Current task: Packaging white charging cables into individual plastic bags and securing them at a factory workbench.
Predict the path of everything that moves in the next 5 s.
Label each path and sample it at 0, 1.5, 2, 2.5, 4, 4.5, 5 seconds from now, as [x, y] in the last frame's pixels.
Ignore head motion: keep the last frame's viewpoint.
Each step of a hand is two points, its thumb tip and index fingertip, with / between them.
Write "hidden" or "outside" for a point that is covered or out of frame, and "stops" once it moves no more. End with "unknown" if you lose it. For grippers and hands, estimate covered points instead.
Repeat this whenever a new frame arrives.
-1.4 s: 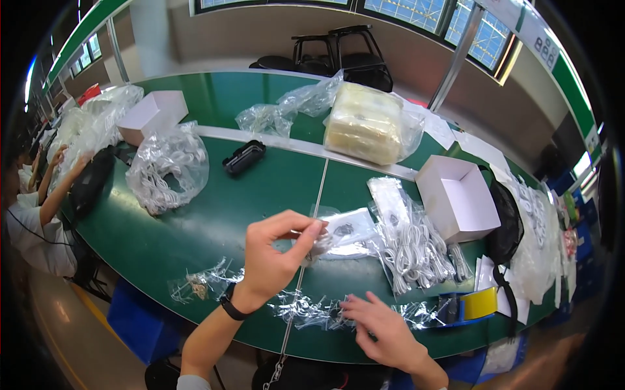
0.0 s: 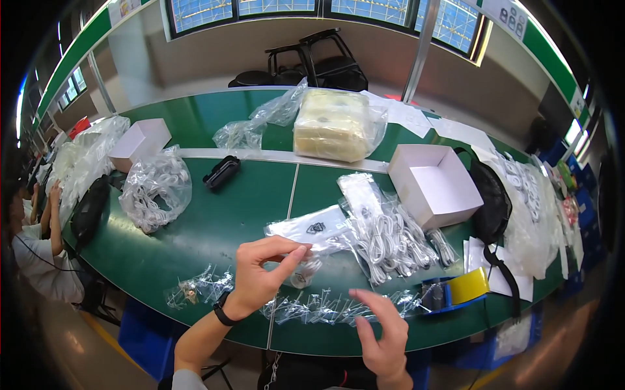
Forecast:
white cable in clear bag: [305, 270] [340, 265] [332, 270] [346, 277] [347, 293] [342, 284] [336, 289]
left hand: [299, 251]/[305, 249] [327, 257]/[330, 253] [322, 256]/[327, 255] [331, 266]/[336, 253] [311, 295]/[333, 290] [348, 286]/[351, 262] [335, 270]/[340, 267]
right hand: [357, 320]/[357, 297] [361, 253]/[360, 248] [351, 260]/[350, 249] [361, 257]/[356, 254] [363, 284]/[355, 277] [360, 273]/[358, 256] [355, 276]/[354, 263]

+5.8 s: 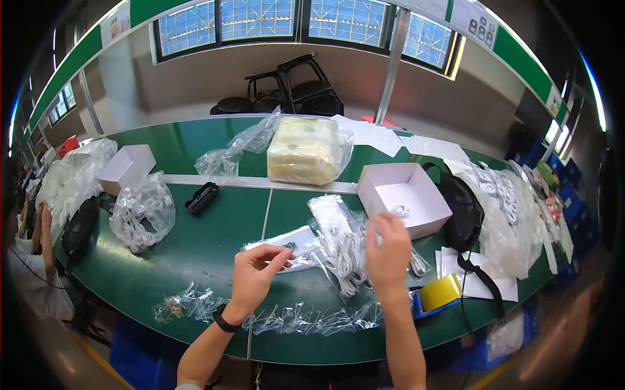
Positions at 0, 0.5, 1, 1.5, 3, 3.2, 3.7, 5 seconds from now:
white cable in clear bag: hidden [345, 268] [307, 270] [302, 262] [302, 285] [302, 288] [304, 287] [254, 249]
left hand: [284, 252]/[289, 252] [290, 256]/[295, 254] [285, 256]/[297, 246] [287, 261]/[291, 257] [300, 283]/[302, 277] [299, 285]/[300, 282] [298, 283]/[301, 279] [241, 230]/[253, 231]
right hand: [367, 227]/[375, 219] [347, 247]/[354, 247] [314, 265]/[310, 263] [317, 271]/[317, 259] [315, 279]/[308, 268] [315, 280]/[309, 270] [313, 271]/[312, 266] [304, 276]/[303, 272]

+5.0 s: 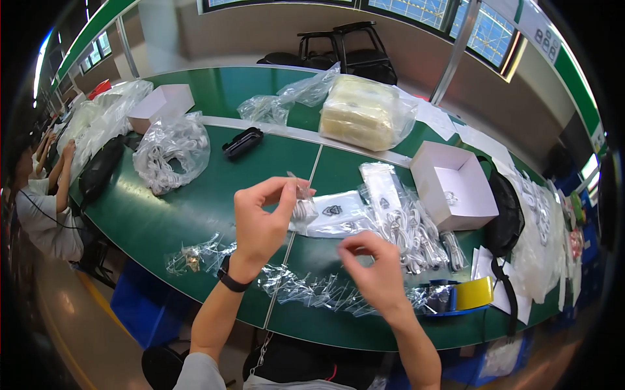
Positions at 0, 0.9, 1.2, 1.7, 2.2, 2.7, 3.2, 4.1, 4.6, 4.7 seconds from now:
white cable in clear bag: [303, 207] [290, 196] [298, 196] [339, 242] [355, 246] [362, 248] [369, 271] [368, 261] [490, 177] [474, 194]
left hand: [292, 182]/[305, 186] [282, 176]/[293, 178] [293, 182]/[307, 183] [335, 221]/[344, 216] [344, 231]/[350, 227] [345, 234]/[354, 227] [330, 274]/[356, 270] [351, 256]/[354, 251] [331, 217]/[334, 213] [329, 215]/[332, 210]
right hand: [350, 247]/[349, 242] [298, 288]/[298, 278] [326, 259]/[324, 246] [331, 259]/[350, 230] [373, 237]/[366, 232] [382, 238]/[380, 230] [388, 259]/[380, 252] [370, 254]/[373, 233] [489, 190]/[491, 178] [461, 196]/[464, 186]

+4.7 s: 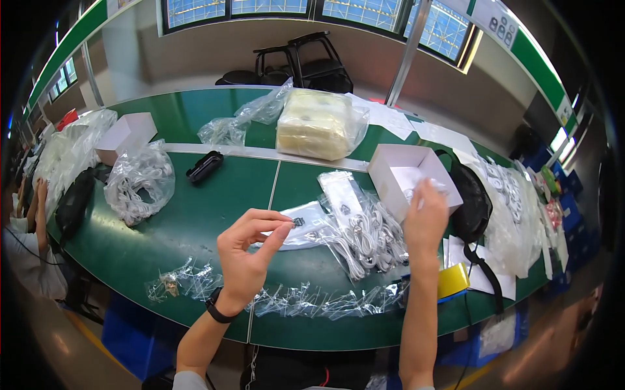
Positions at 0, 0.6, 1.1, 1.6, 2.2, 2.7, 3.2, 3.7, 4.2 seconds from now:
white cable in clear bag: [430, 187] [413, 197] stops
white cable in clear bag: hidden [345, 240] [311, 264] [314, 238] [313, 255] [313, 259] [320, 267] [324, 265] [327, 259]
left hand: [286, 228]/[288, 223] [292, 225]/[296, 221] [306, 235]/[316, 228] [295, 232]/[303, 230] [310, 251]/[313, 243] [312, 260]/[313, 251] [313, 265]/[317, 260] [314, 261]/[321, 256] [307, 251]/[317, 246]
right hand: [418, 191]/[421, 181] [343, 233]/[347, 229] [320, 248]/[311, 237] [331, 240]/[333, 227] [322, 250]/[319, 234] [327, 256]/[322, 241] [330, 256]/[331, 248] [339, 238]/[339, 234] [402, 221]/[396, 221]

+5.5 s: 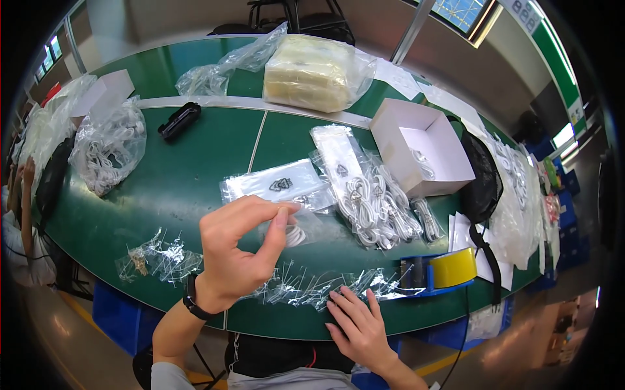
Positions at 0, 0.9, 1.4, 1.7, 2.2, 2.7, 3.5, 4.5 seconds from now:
white cable in clear bag: [299, 230] [300, 231] [303, 247] [313, 261] [319, 282] [326, 265] [322, 266] [431, 157]
left hand: [279, 213]/[291, 208] [280, 216]/[293, 211] [288, 231]/[300, 223] [295, 244]/[304, 232] [277, 279]/[301, 275] [304, 264]/[310, 254] [313, 264]/[320, 256] [290, 223]/[298, 225]
right hand: [332, 325]/[330, 305] [375, 287]/[379, 264] [313, 253]/[318, 230] [339, 248]/[338, 242] [355, 276]/[343, 273] [342, 265]/[347, 255] [336, 263]/[340, 246] [357, 204]/[378, 202]

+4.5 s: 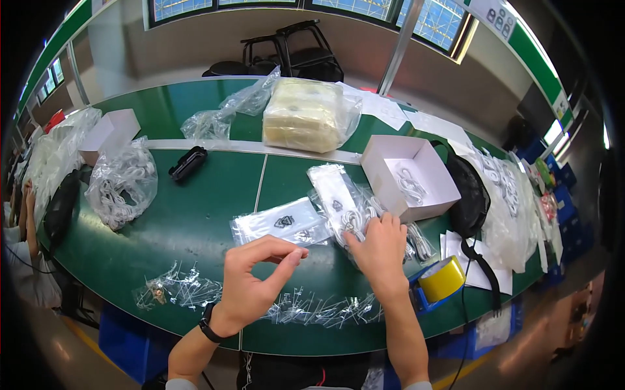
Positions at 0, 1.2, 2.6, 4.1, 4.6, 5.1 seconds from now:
white cable in clear bag: [355, 230] [300, 262] [311, 271] stops
left hand: [295, 253]/[301, 254] [299, 250]/[300, 240] [304, 264]/[309, 250] [309, 263]/[313, 255] unknown
right hand: [352, 232]/[371, 229] [311, 273]/[320, 262] [319, 258]/[318, 244] [380, 305]/[380, 301] [364, 332]/[366, 325] [363, 335]/[367, 323]

